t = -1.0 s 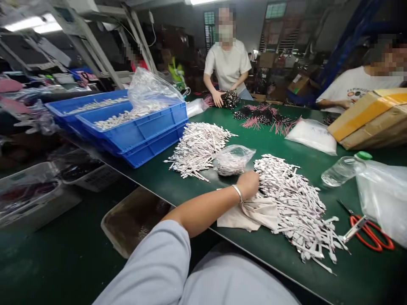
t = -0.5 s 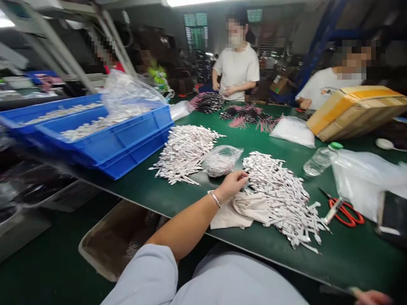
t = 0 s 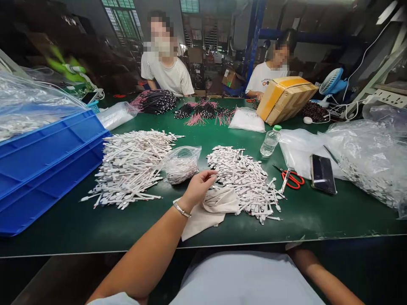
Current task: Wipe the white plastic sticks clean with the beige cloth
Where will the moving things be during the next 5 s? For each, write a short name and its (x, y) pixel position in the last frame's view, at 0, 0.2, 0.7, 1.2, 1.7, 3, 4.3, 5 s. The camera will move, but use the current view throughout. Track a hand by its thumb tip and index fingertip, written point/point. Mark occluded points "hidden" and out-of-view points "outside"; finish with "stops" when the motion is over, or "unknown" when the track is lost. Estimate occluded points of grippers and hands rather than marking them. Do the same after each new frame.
white plastic stick: (214, 175) (218, 179) (227, 180) (225, 183) (225, 181) (230, 177) (227, 176) (225, 179)
left hand: (219, 179)/(218, 176) (222, 181)/(222, 177) (225, 184)/(226, 178) (224, 178)/(222, 183) (220, 175)/(218, 182) (227, 183)/(225, 179) (224, 182)/(219, 177) (222, 177)/(222, 180)
right hand: (282, 251)/(278, 252) (287, 263)/(289, 273) (232, 180)/(230, 178) (229, 185)/(238, 194) (231, 178)/(232, 195) (238, 175)/(234, 177) (235, 176)/(235, 179) (233, 182)/(233, 181)

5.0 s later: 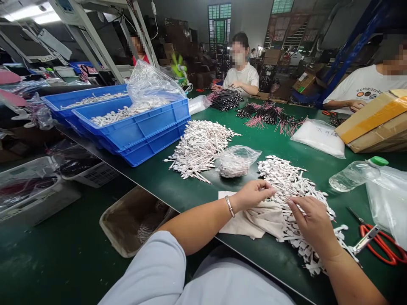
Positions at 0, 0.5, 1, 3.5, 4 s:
white plastic stick: (280, 195) (279, 197) (253, 190) (259, 177) (261, 176)
left hand: (279, 192)/(275, 194) (277, 187)/(269, 194) (264, 180)/(261, 185) (262, 182)/(264, 180) (264, 182)/(266, 178)
right hand: (290, 204)/(288, 202) (288, 204)/(286, 207) (278, 211)/(276, 209) unknown

